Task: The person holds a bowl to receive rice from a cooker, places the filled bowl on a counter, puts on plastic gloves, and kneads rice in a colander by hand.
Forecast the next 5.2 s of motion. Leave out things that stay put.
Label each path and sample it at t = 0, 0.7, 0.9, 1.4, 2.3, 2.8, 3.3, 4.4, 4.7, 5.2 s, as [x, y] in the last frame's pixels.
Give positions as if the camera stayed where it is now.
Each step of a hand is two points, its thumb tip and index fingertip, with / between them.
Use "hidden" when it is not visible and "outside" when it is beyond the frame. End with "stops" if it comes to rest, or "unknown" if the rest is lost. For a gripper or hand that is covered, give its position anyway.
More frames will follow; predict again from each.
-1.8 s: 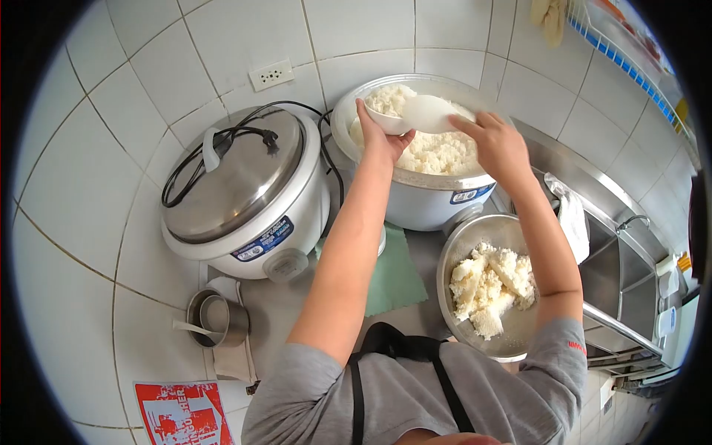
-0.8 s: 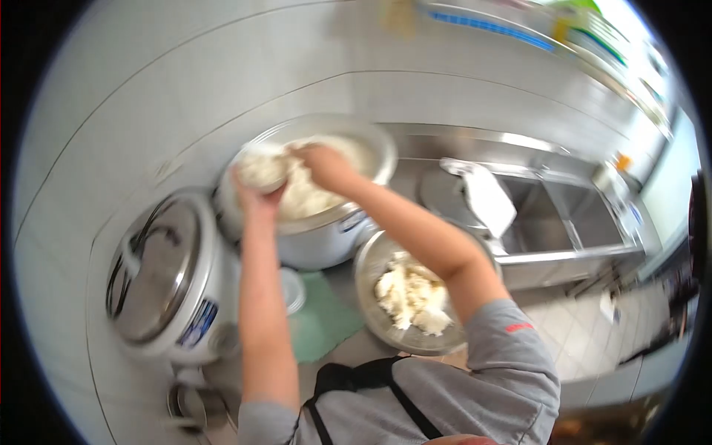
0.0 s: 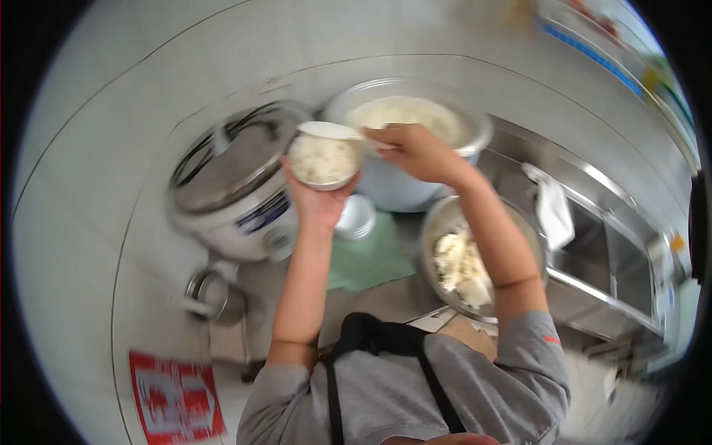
small white bowl of rice: [324, 159] [247, 332] [252, 348] [266, 327] [291, 268] [297, 289] [271, 340] [544, 340] [595, 370] [634, 360]
white rice paddle: [337, 132] [206, 279] [210, 297] [217, 294] [217, 294] [217, 294] [217, 294] hidden hidden hidden
steel rice cooker lid: [525, 200] [525, 200] [525, 200] [525, 200] [543, 202] [471, 125] [389, 117] [426, 114] stops
white cloth: [553, 208] [553, 208] [553, 208] [553, 208] [559, 192] [494, 93] [425, 89] [442, 101] stops
left hand: [281, 160]/[322, 140] [208, 348]/[232, 319] [216, 360]/[238, 330] [263, 321]/[281, 300] [300, 249]/[327, 236] [284, 284]/[317, 262] [242, 339]/[270, 316] [568, 320]/[574, 352] [611, 356]/[608, 380] [644, 342]/[640, 360]
right hand: [386, 150]/[365, 128] [225, 272]/[211, 270] [217, 292]/[212, 286] [496, 100]/[496, 93] [561, 191]/[560, 180] [503, 91]/[488, 76] [405, 85]/[392, 78] [595, 385]/[609, 365] [602, 404]/[637, 386] [637, 365]/[658, 369]

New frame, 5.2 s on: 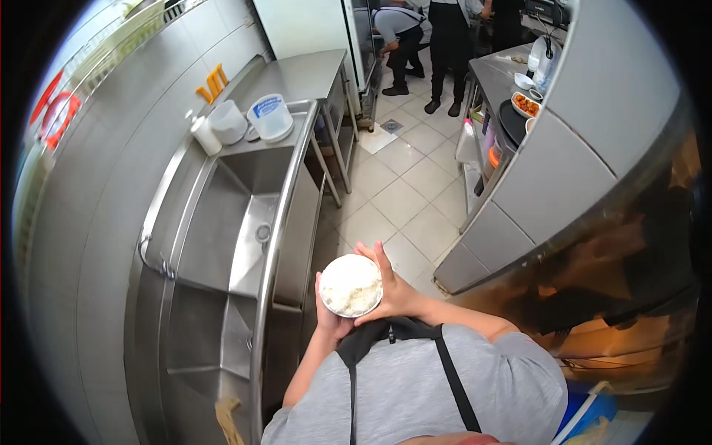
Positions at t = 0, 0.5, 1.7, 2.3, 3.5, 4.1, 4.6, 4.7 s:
small white bowl of rice: [350, 286] [373, 155] [478, 73] [498, 80] [510, 89] hidden hidden hidden
left hand: [316, 274]/[351, 265] [348, 132]/[375, 141] [427, 46]/[435, 62] [451, 60]/[454, 65] [495, 83]/[501, 83] [403, 132]/[406, 134] [375, 33]/[363, 30] [375, 39]/[366, 39]
right hand: [361, 325]/[382, 239] [366, 165]/[398, 112] [462, 58]/[495, 60] [484, 70]/[510, 69] [394, 159]/[394, 163] [384, 172]/[387, 183] [330, 199]/[322, 215] [329, 210]/[320, 225]

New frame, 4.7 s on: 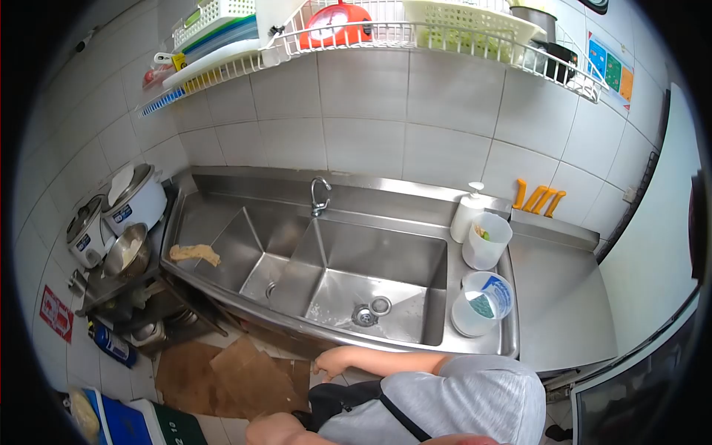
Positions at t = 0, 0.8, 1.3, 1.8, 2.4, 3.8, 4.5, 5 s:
yellow glove packet: [179, 61] [179, 61] [179, 61] [188, 52] [151, 238] [153, 241] [147, 235] [140, 227]
clear plastic glove: hidden hidden hidden hidden hidden hidden [153, 211] [164, 200]
left hand: outside [94, 372]/[105, 373] [110, 282]/[112, 279] [112, 262]/[115, 262] [138, 246]/[145, 243] [140, 252]/[143, 247] [136, 247]/[138, 240] [129, 240]/[132, 235]
right hand: [324, 385]/[314, 374] [193, 336]/[194, 328] [135, 140]/[135, 137] [181, 63]/[184, 54] [147, 243]/[150, 235] [150, 229]/[157, 217] [150, 217]/[157, 212] [164, 194]/[168, 196]

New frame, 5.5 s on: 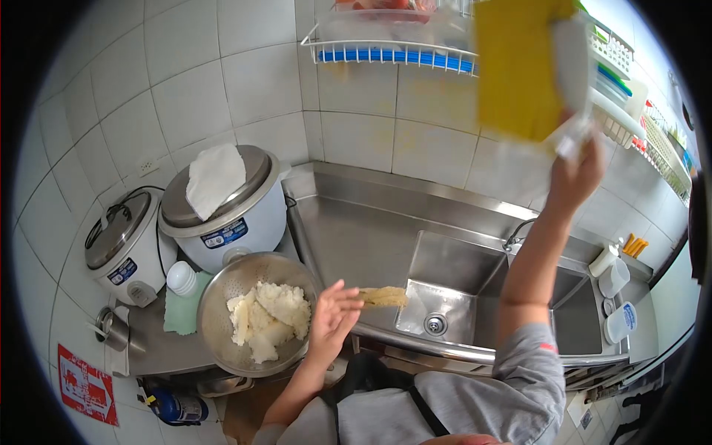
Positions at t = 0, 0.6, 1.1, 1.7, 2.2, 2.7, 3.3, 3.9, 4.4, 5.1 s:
yellow glove packet: [528, 69] [497, 39] hidden hidden hidden hidden hidden hidden hidden hidden
clear plastic glove: [540, 161] [521, 59] [368, 316] [405, 311] [388, 345] [368, 303] [387, 290] [366, 282] [354, 272] [356, 259]
left hand: [353, 312]/[340, 283] [327, 331]/[331, 323] [358, 319]/[342, 298] [361, 313]/[366, 313] [377, 316]/[371, 320] [368, 321]/[367, 307] [354, 290]/[375, 289] [353, 286]/[369, 288] [337, 271]/[377, 268] [366, 250]/[371, 239]
right hand: [558, 130]/[568, 116] [504, 9]/[525, 11] [374, 288]/[372, 297] [445, 256]/[439, 253] [382, 322]/[386, 320] [371, 319]/[374, 316] [375, 324]/[377, 319] [371, 317]/[377, 311] [371, 311]/[376, 301] [391, 294]/[396, 293]

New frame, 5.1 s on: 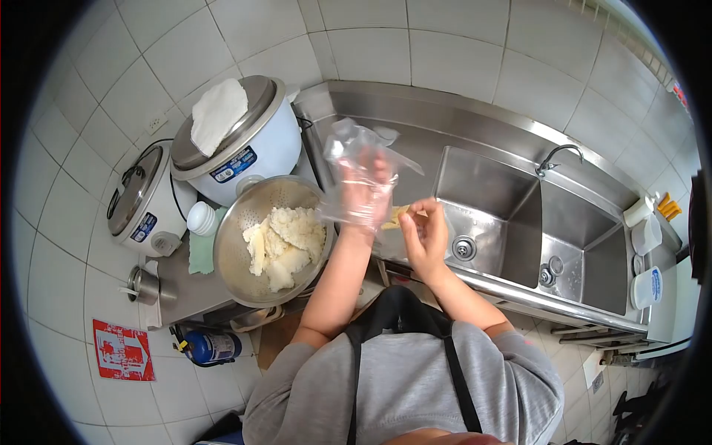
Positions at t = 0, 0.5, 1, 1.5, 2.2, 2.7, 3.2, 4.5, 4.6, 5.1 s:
clear plastic glove: [358, 172] [376, 182] [371, 167] [377, 161] [373, 153] hidden hidden hidden hidden hidden
clear plastic glove: hidden hidden hidden hidden hidden [464, 212] [411, 179] [441, 216] [442, 218] [451, 211]
left hand: [368, 162]/[375, 150] [335, 163]/[378, 141] [329, 145]/[370, 125] [375, 131]/[369, 103] [341, 117]/[355, 92] [434, 207]/[435, 206] [390, 181]/[405, 184] [418, 203]/[412, 208] [426, 204]/[419, 208] [433, 211]/[424, 213]
right hand: [397, 211]/[403, 211] [377, 226]/[380, 214] [383, 229]/[385, 222] [404, 222]/[407, 218] [414, 224]/[416, 213] [498, 174]/[501, 166] [422, 220]/[424, 209] [476, 203]/[480, 201] [469, 217]/[470, 211] [486, 214]/[478, 211]

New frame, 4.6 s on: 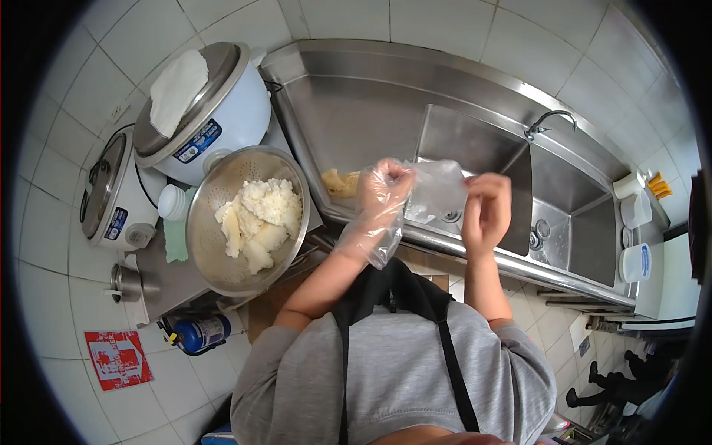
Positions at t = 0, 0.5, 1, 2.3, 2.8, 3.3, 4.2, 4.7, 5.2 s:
clear plastic glove: [434, 189] [444, 183] [426, 172] [463, 172] [422, 185] [417, 193] [536, 243] [554, 246] [552, 251]
left hand: [414, 173]/[405, 177] [424, 182]/[413, 185] [442, 221]/[434, 218] [471, 244]/[470, 238] [467, 249]/[465, 244] [453, 250]/[451, 245] [502, 262]/[491, 269] [515, 261]/[506, 263] [518, 197]/[515, 197]
right hand: [465, 190]/[467, 183] [486, 188]/[477, 184] [451, 167]/[441, 146] [491, 153]/[445, 123] [432, 150]/[402, 140] [421, 153]/[392, 146] [576, 243]/[536, 194] [597, 266]/[570, 191] [600, 268]/[562, 206]

